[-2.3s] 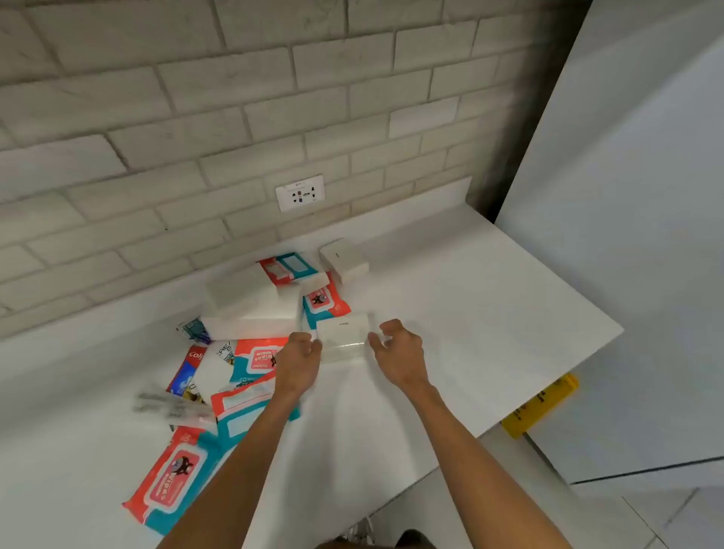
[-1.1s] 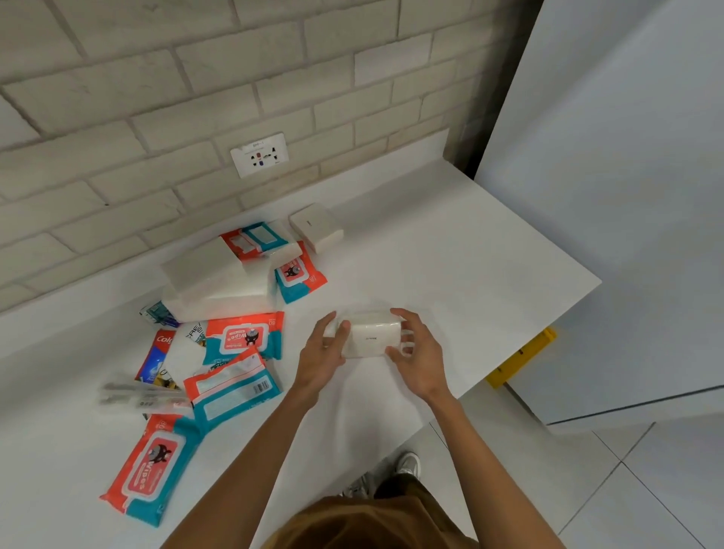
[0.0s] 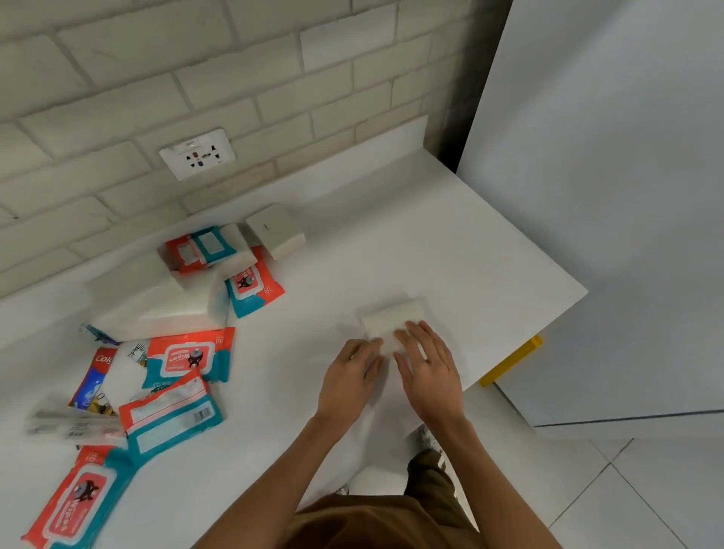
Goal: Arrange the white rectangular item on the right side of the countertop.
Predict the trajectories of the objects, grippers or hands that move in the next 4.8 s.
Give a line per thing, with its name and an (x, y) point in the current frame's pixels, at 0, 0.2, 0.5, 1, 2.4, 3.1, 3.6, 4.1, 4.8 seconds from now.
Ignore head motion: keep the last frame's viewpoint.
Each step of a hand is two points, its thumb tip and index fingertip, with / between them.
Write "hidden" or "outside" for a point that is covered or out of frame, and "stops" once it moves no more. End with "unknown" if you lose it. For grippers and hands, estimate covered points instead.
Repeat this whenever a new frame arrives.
small white tissue pack: (394, 321) (416, 293) (431, 250) (434, 204) (411, 155) (416, 152) stops
small white tissue pack: (276, 231) (276, 231) (276, 231) (276, 231) (276, 231) (276, 231) (276, 231) (271, 223) (298, 237)
left hand: (378, 360)/(380, 342) (407, 322)/(406, 311) (434, 277)/(430, 258) (444, 224)/(435, 206) (417, 186)/(412, 156) (389, 181)/(376, 165) (307, 227)/(287, 209) (307, 241)/(298, 225) (309, 243)/(294, 219)
right hand: (400, 353)/(404, 332) (428, 318)/(428, 301) (450, 272)/(451, 255) (460, 226)/(456, 204) (430, 174)/(426, 147) (426, 178)/(424, 151) (372, 244)/(369, 224) (370, 273)/(372, 246) (370, 273)/(372, 246)

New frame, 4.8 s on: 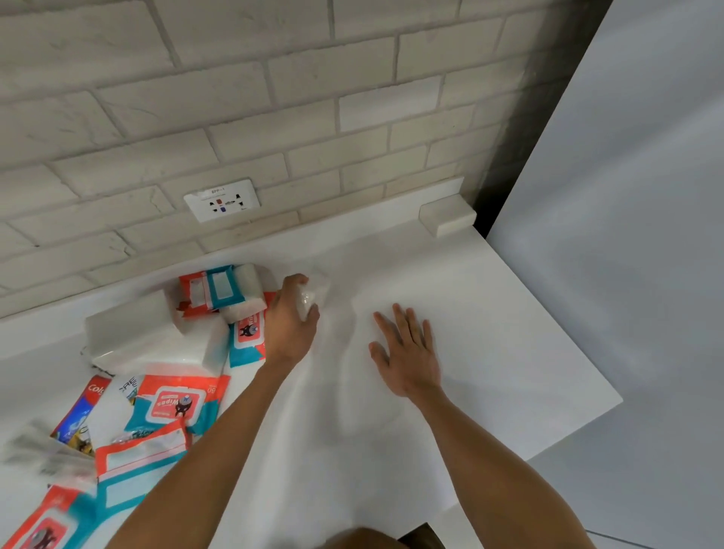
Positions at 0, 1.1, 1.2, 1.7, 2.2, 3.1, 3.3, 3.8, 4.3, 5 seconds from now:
small white tissue pack: (308, 294) (375, 363) (383, 366) (453, 342) (483, 294) (473, 242) (472, 238) (468, 232) (467, 231) (466, 239)
left hand: (316, 306)/(304, 280) (371, 398)/(360, 364) (377, 400)/(368, 364) (449, 371)/(436, 337) (484, 322)/(466, 297) (482, 284)/(475, 256) (479, 277)/(472, 249) (474, 272)/(467, 243) (471, 277)/(470, 240) (382, 315)/(370, 300)
right hand: (377, 342)/(384, 312) (391, 367)/(408, 340) (396, 374)/(402, 348) (457, 366)/(464, 331) (501, 316)/(503, 294) (485, 273)/(483, 251) (480, 270)/(481, 246) (474, 267)/(476, 241) (475, 270)/(483, 233) (414, 306)/(414, 282)

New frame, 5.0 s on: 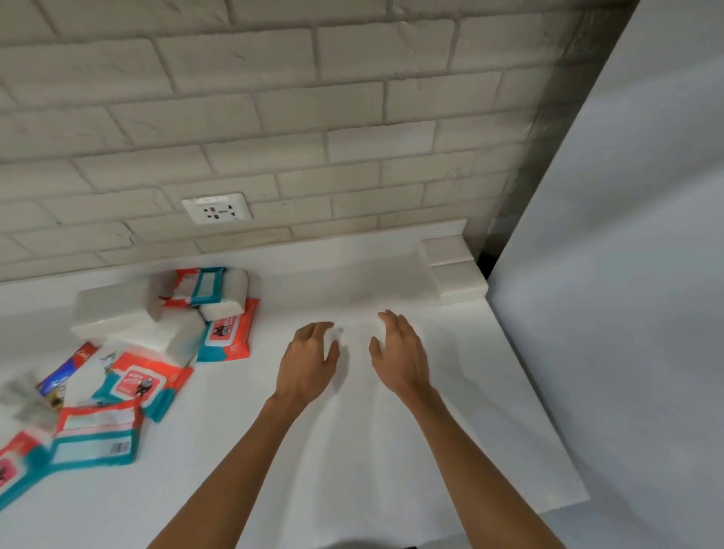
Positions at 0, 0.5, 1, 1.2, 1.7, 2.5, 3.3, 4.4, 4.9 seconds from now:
small white tissue pack: (116, 303) (116, 303) (138, 303) (141, 303) (174, 308) (378, 304) (455, 256) (445, 242) (446, 243)
left hand: (336, 343)/(330, 325) (161, 356)/(156, 342) (67, 314)/(58, 311) (74, 311)/(83, 316) (99, 318)/(104, 314) (350, 316)/(350, 310) (450, 260)/(435, 256) (440, 249)/(427, 242) (447, 252)/(427, 241)
right hand: (375, 340)/(383, 316) (213, 363)/(225, 340) (131, 309)/(151, 304) (122, 307)/(138, 309) (161, 312)/(178, 309) (407, 310)/(413, 311) (488, 255)/(488, 254) (472, 242)/(474, 236) (474, 246)/(472, 240)

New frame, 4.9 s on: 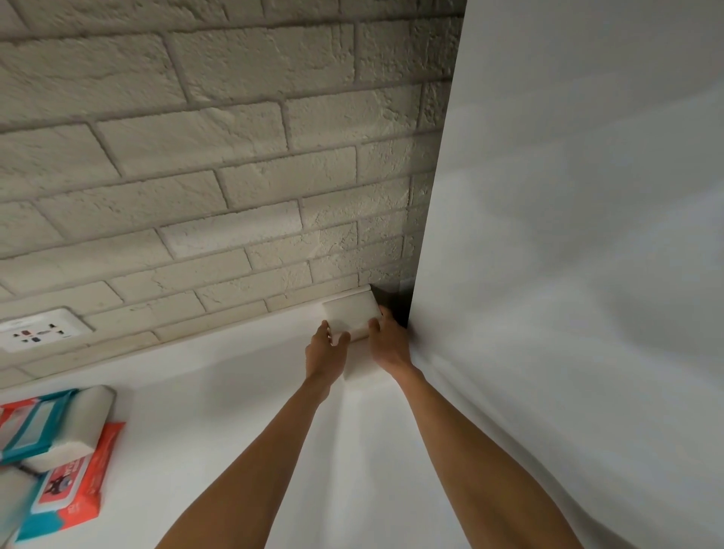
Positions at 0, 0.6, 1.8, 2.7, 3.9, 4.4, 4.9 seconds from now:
small white tissue pack: (78, 428) (78, 428) (78, 428) (76, 423) (78, 493) (239, 503) (348, 418)
red and teal wipes pack with white label panels: (32, 424) (32, 424) (31, 424) (47, 419) (44, 433) stops
left hand: (344, 333)/(325, 320) (308, 348)/(294, 331) outside outside outside/(34, 498) (202, 527)/(219, 492) (333, 458)/(307, 412)
right hand: (375, 319)/(376, 310) (353, 317)/(362, 300) (40, 477)/(63, 465) (58, 419)/(90, 429) (63, 511)/(99, 487) (236, 507)/(296, 448) (363, 422)/(384, 418)

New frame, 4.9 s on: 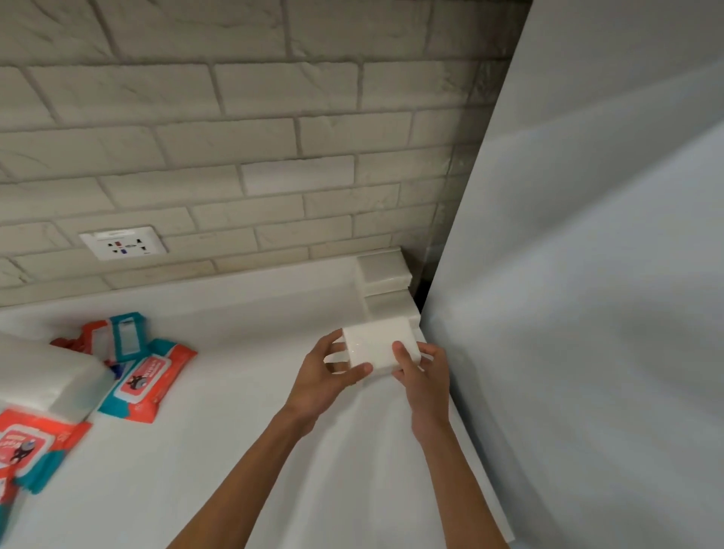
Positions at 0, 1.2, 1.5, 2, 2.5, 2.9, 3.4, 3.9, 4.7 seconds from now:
small white tissue pack: (380, 344) (395, 298) stops
long white tissue pack: (47, 379) (47, 379) (47, 379) (47, 379) (47, 379) (47, 379) (47, 379) (67, 369) (105, 395)
left hand: (371, 365)/(348, 333) (397, 318)/(377, 303) (397, 315)/(377, 303) (392, 318)/(360, 299) (283, 346)/(272, 330) (131, 395)/(129, 380) outside outside (18, 416)/(18, 403)
right hand: (396, 344)/(412, 345) (409, 299)/(415, 296) (408, 299)/(414, 296) (413, 295)/(427, 288) (342, 325)/(348, 313) (202, 381)/(211, 368) (53, 390)/(75, 373) (16, 389)/(76, 355) (2, 449)/(75, 402)

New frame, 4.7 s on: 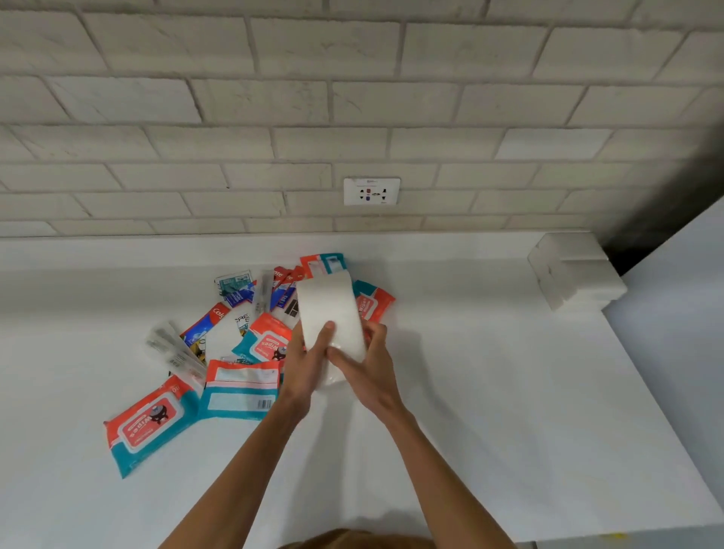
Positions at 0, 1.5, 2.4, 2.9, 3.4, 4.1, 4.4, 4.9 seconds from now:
long white tissue pack: (330, 320) (464, 389) (538, 326) (549, 304) (550, 282) (547, 274) (549, 273) (556, 272)
left hand: (328, 322)/(312, 313) (457, 458)/(457, 410) (555, 385)/(549, 340) (559, 349)/(558, 306) (552, 324)/(554, 282) (544, 312)/(547, 270) (549, 309)/(545, 268) (560, 310)/(547, 263)
right hand: (327, 345)/(361, 320) (464, 452)/(478, 417) (576, 366)/(569, 341) (610, 268)/(628, 258) (600, 255)/(598, 264) (594, 254)/(586, 268) (595, 255)/(586, 268) (603, 245)/(604, 246)

